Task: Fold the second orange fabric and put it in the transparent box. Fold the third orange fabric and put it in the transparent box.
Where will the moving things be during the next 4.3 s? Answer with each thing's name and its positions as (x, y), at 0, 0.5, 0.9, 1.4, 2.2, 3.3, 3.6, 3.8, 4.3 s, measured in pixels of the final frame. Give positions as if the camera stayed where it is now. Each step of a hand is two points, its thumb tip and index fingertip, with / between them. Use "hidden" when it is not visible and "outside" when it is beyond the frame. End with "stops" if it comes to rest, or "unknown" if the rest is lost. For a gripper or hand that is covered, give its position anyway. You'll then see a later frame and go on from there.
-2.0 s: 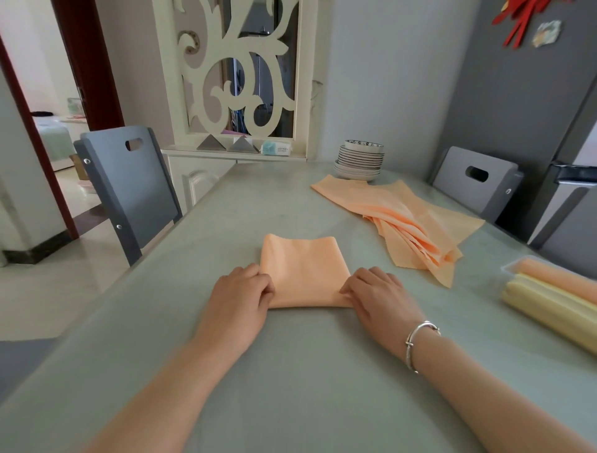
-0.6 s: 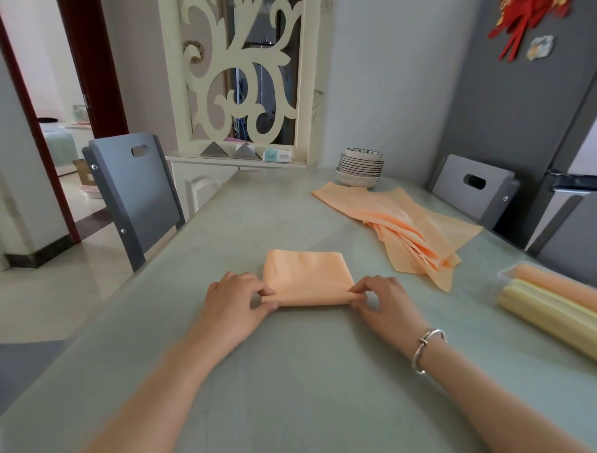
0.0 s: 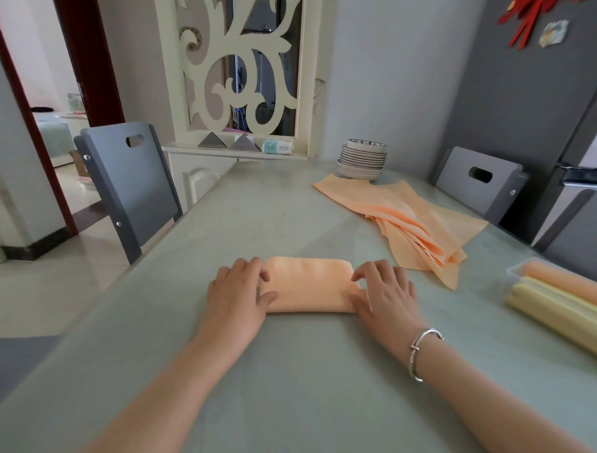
orange fabric: (311, 287) (311, 281) (309, 293) (311, 291) (312, 299) (539, 286) (534, 289) (524, 290) (517, 293)
left hand: (275, 286)/(266, 277) (283, 298)/(281, 288) (280, 287)/(262, 286) (289, 302)/(290, 286) (288, 301)/(312, 277) (552, 259)/(561, 258) (547, 264)/(554, 262) (539, 267)/(543, 268) (558, 281)/(544, 294)
right hand: (354, 288)/(352, 274) (351, 298)/(345, 290) (350, 292)/(355, 285) (347, 303)/(338, 288) (347, 305)/(322, 278) outside outside outside outside

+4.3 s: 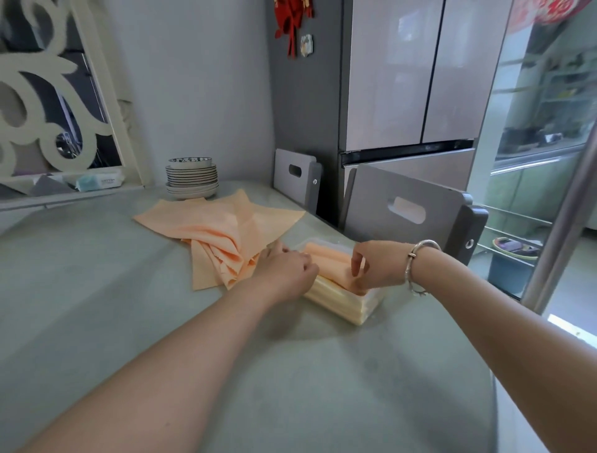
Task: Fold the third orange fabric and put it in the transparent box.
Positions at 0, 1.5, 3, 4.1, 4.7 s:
orange fabric: (330, 269) (344, 254) stops
orange fabric: (212, 230) (200, 227) (83, 357) (72, 366) (65, 365)
left hand: (308, 260)/(308, 273) outside/(10, 316) outside outside outside
right hand: (351, 281)/(353, 273) (195, 255)/(212, 255) (60, 317)/(99, 309) (8, 344)/outside (26, 365)/(68, 339)

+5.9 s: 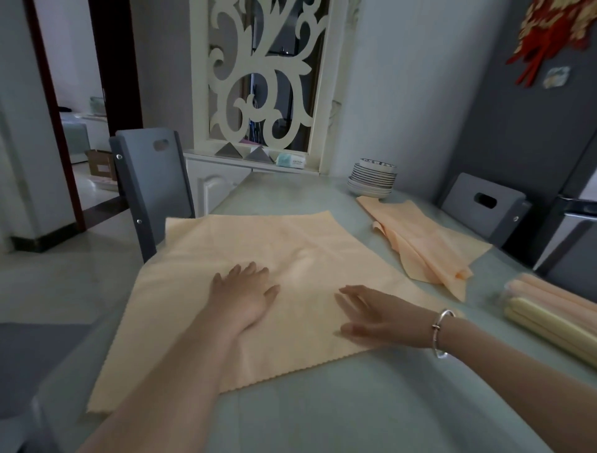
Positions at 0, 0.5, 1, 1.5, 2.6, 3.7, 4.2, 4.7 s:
orange fabric: (277, 285) (278, 283) (304, 279) (335, 336) (316, 306) (317, 319) (326, 314) (328, 321)
left hand: (277, 282)/(267, 266) (349, 325)/(323, 297) (223, 296)/(233, 300) (219, 312)/(215, 319) (241, 255)/(238, 256) (263, 264)/(271, 252) (313, 281)/(300, 263) (325, 368)/(318, 311)
right hand: (340, 327)/(339, 284) (383, 323)/(371, 308) (417, 319)/(414, 332) (442, 330)/(448, 337) (390, 265)/(387, 260) (392, 263)/(387, 260) (427, 296)/(434, 275) (385, 357)/(376, 308)

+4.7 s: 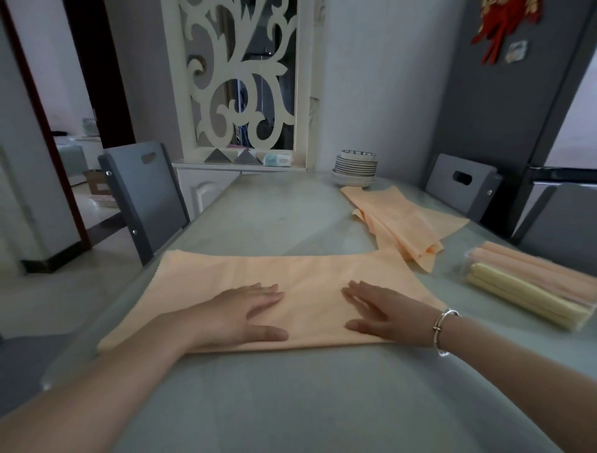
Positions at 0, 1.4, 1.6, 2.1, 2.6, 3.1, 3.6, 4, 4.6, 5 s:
orange fabric: (294, 299) (296, 284) (297, 285) (298, 277) (298, 285) (289, 289) (286, 293) (289, 295) (281, 297) (272, 300)
left hand: (286, 336)/(287, 291) (275, 244)/(276, 233) (274, 246)/(274, 240) (269, 240)/(268, 236) (243, 265)/(223, 265) (240, 267)/(221, 273) (226, 268)/(209, 275) (211, 273)/(210, 282) (243, 266)/(238, 249) (244, 269)/(236, 247)
right hand: (345, 324)/(341, 284) (339, 234)/(338, 233) (336, 242)/(337, 237) (338, 225)/(344, 230) (366, 272)/(366, 268) (350, 260)/(351, 261) (348, 269)/(357, 274) (355, 271)/(358, 276) (337, 258)/(336, 241) (324, 244)/(327, 240)

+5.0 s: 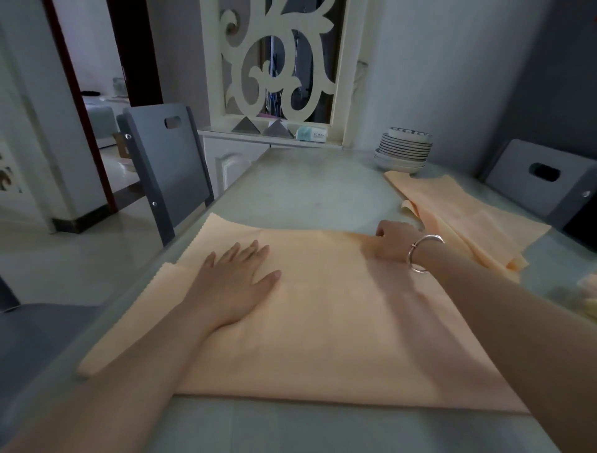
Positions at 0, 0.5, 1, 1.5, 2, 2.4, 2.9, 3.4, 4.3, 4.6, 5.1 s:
orange fabric: (306, 308) (341, 331) (329, 354) (337, 355) (342, 355) (352, 285) (352, 291) (353, 292) (351, 292) (375, 299) (374, 310)
left hand: (277, 270)/(268, 240) (211, 273)/(245, 263) (182, 358)/(232, 334) (320, 336)/(322, 315) (334, 431)/(350, 356) (345, 318)/(344, 306) (328, 327)/(319, 330) (324, 321)/(320, 326) (353, 320)/(337, 284) (388, 337)/(365, 291) (301, 282)/(310, 280)
right hand: (374, 245)/(377, 239) (437, 315)/(431, 305) (510, 390)/(511, 398) (517, 416)/(512, 410) (418, 419)/(390, 365) (424, 320)/(401, 292) (426, 335)/(425, 329) (442, 342)/(414, 332) (508, 330)/(551, 353) (559, 239)/(573, 247) (333, 223)/(330, 221)

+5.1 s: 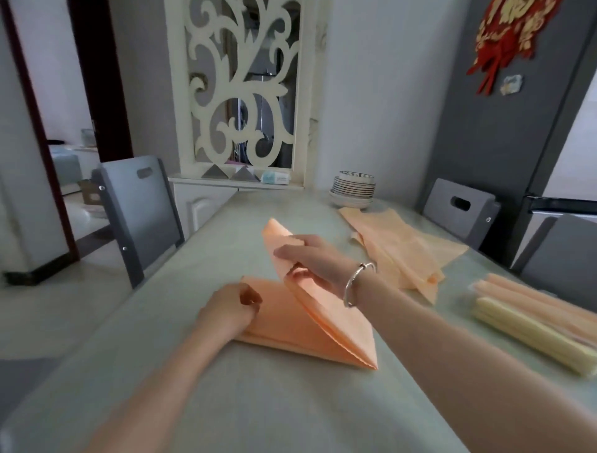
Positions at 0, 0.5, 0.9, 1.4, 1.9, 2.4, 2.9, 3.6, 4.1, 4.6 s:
orange fabric: (312, 319) (293, 325) (291, 326) (284, 319) (283, 320) (294, 345) (307, 307) (309, 301) (305, 297) (306, 296)
left hand: (256, 305)/(263, 302) (215, 312)/(223, 305) (214, 321)/(216, 321) (229, 318)/(237, 311) (200, 308)/(215, 314) (286, 320)/(272, 313) (310, 305)/(295, 281) (288, 340)/(283, 332) (280, 313)/(270, 317) (274, 315)/(290, 317)
right hand: (274, 253)/(273, 252) (292, 282)/(293, 283) (293, 286)/(292, 285) (285, 276)/(289, 280) (274, 284)/(285, 280) (303, 301)/(321, 303) (319, 306)/(325, 303) (356, 332)/(351, 328) (349, 311)/(352, 311) (354, 327)/(346, 320)

